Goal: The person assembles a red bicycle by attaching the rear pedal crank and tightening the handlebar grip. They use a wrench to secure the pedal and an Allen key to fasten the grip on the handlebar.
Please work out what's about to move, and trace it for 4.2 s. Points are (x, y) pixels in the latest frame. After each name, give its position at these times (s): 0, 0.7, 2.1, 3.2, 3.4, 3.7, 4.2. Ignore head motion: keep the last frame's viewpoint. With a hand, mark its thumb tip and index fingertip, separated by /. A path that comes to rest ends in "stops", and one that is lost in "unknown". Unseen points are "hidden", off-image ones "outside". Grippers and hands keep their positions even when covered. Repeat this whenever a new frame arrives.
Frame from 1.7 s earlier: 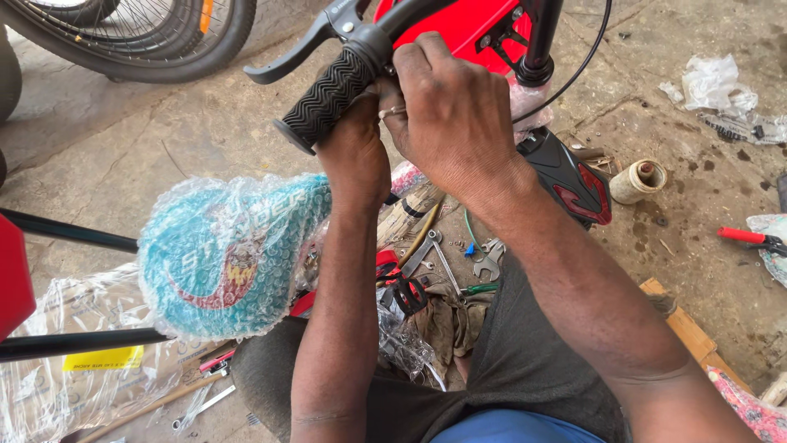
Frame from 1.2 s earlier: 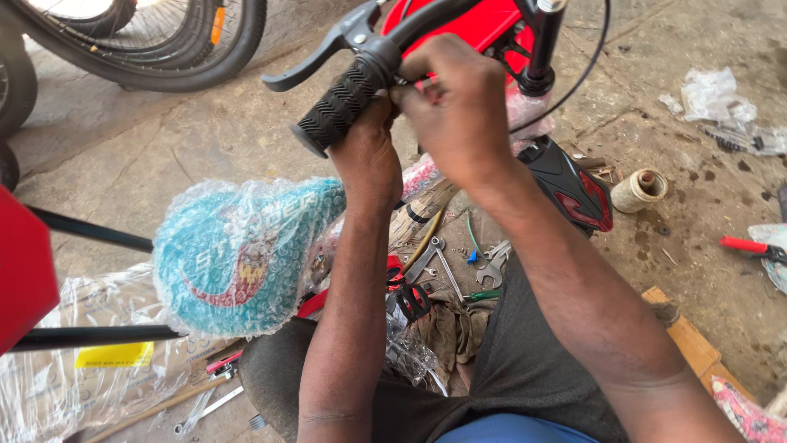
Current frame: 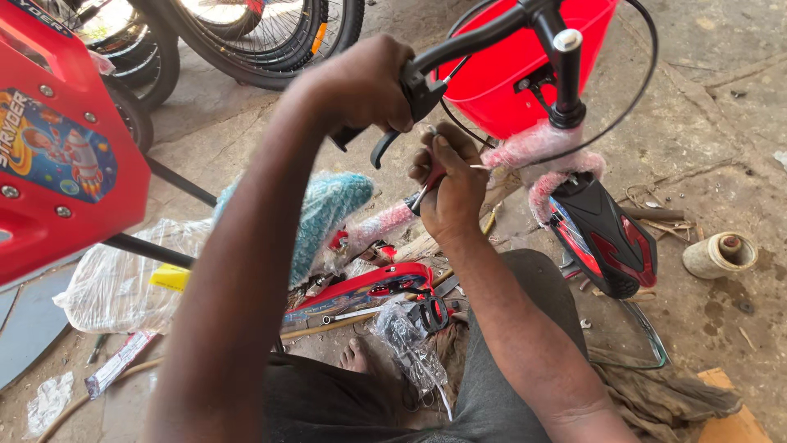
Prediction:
small wrench with red handle: (432, 180) (467, 140) (454, 141) (458, 145) (466, 154) (469, 151) (490, 148)
black brake lever: (403, 121) (414, 130) (415, 138) (405, 143) (406, 142) (406, 138) (398, 144)
left hand: (401, 124)/(405, 96) (397, 74)/(414, 47) (435, 55)/(428, 87) (435, 71)/(422, 102) (435, 69)/(422, 99) (431, 67)/(420, 96) (411, 121)/(395, 120)
right hand: (440, 139)/(442, 125) (434, 110)/(440, 101) (433, 99)/(436, 89) (425, 111)/(432, 117) (431, 111)/(433, 111) (433, 107)/(437, 107) (447, 127)/(450, 136)

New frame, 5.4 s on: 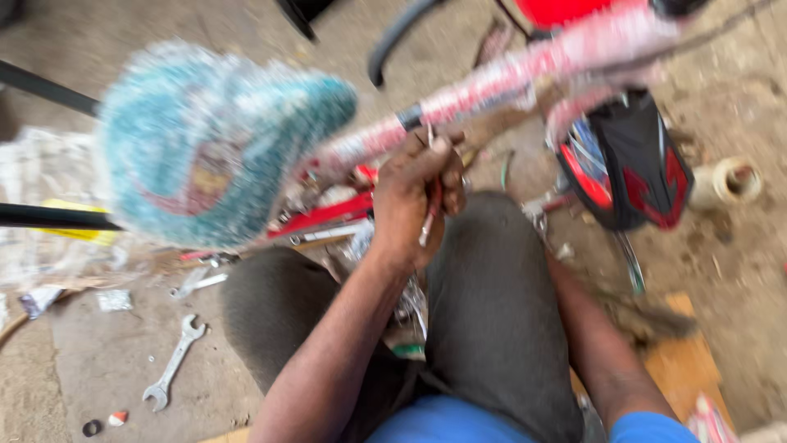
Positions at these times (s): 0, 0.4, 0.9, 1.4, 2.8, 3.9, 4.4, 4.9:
small wrench with red handle: (433, 203) (435, 174) (437, 127) (453, 85) (456, 151) (443, 43) (453, 36) (454, 47)
black brake lever: (403, 27) (403, 27) (403, 27) (403, 27) (403, 27) outside outside outside
left hand: (441, 140)/(459, 135) (448, 133)/(458, 119) (470, 101)/(466, 88) (434, 5)/outside (492, 88)/(499, 95) outside outside outside
right hand: (512, 133)/(503, 129) (476, 203)/(478, 202) (525, 271)/(534, 269) (664, 237)/(646, 222) (521, 214)/(524, 215) unknown

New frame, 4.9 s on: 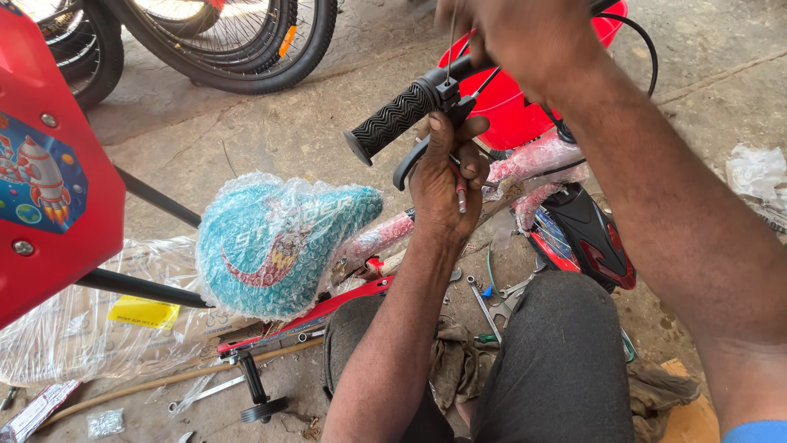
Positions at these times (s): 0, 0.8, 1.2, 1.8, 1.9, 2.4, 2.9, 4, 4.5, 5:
small wrench with red handle: (460, 182) (468, 191) (465, 193) (462, 192) (462, 193) (463, 197) (464, 207) hidden (470, 187) (469, 192)
black brake lever: (427, 140) (416, 149) (417, 145) (415, 144) (416, 145) (432, 150) (436, 155) (439, 146) (448, 137) (449, 134)
thin metal spoke: hidden (442, 27) (481, 60) (535, 107) (546, 139) (557, 135) (562, 145) (559, 182) (592, 105) hidden
left hand: (430, 118)/(452, 112) (434, 121)/(446, 120) (436, 121)/(453, 125) (430, 115)/(450, 115) (430, 115)/(451, 117) (440, 121)/(462, 131) (448, 129)/(463, 121) (427, 130)/(448, 131) (428, 117)/(461, 115) (430, 118)/(472, 114)

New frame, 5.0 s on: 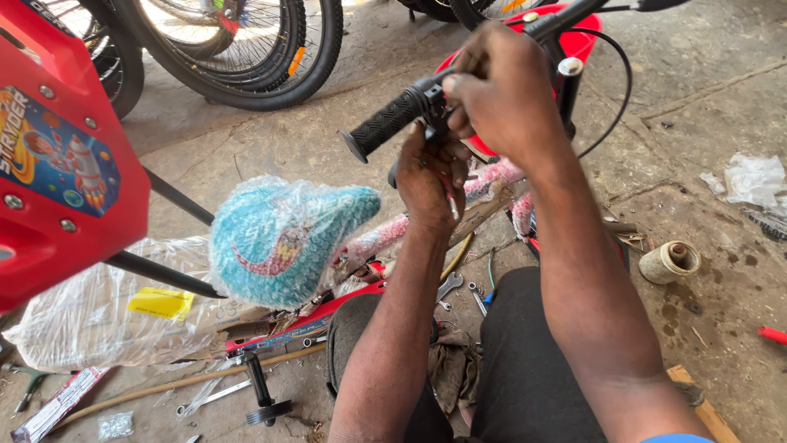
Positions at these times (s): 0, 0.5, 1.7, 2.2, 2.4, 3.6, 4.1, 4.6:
small wrench with red handle: (448, 190) (444, 258) (470, 294) (451, 280) (461, 282) (466, 291) (466, 281) hidden
black brake lever: (421, 133) (436, 157) stops
small silver bolt: hidden hidden hidden (455, 277) (457, 279) (475, 291) (470, 287) (499, 265)
left hand: (411, 124)/(448, 121) (434, 193)/(472, 197) (473, 306)/(464, 298) (445, 276)/(444, 287) (452, 274)/(447, 295) (466, 277)/(457, 294) (461, 269)/(454, 289) (481, 292)/(477, 282)
right hand: (455, 76)/(466, 70) (463, 296)/(447, 308) (510, 272)/(457, 262) (475, 292)/(468, 279) (491, 285)/(482, 278) (484, 295)/(488, 286) (472, 295)/(477, 287) (493, 273)/(482, 292)

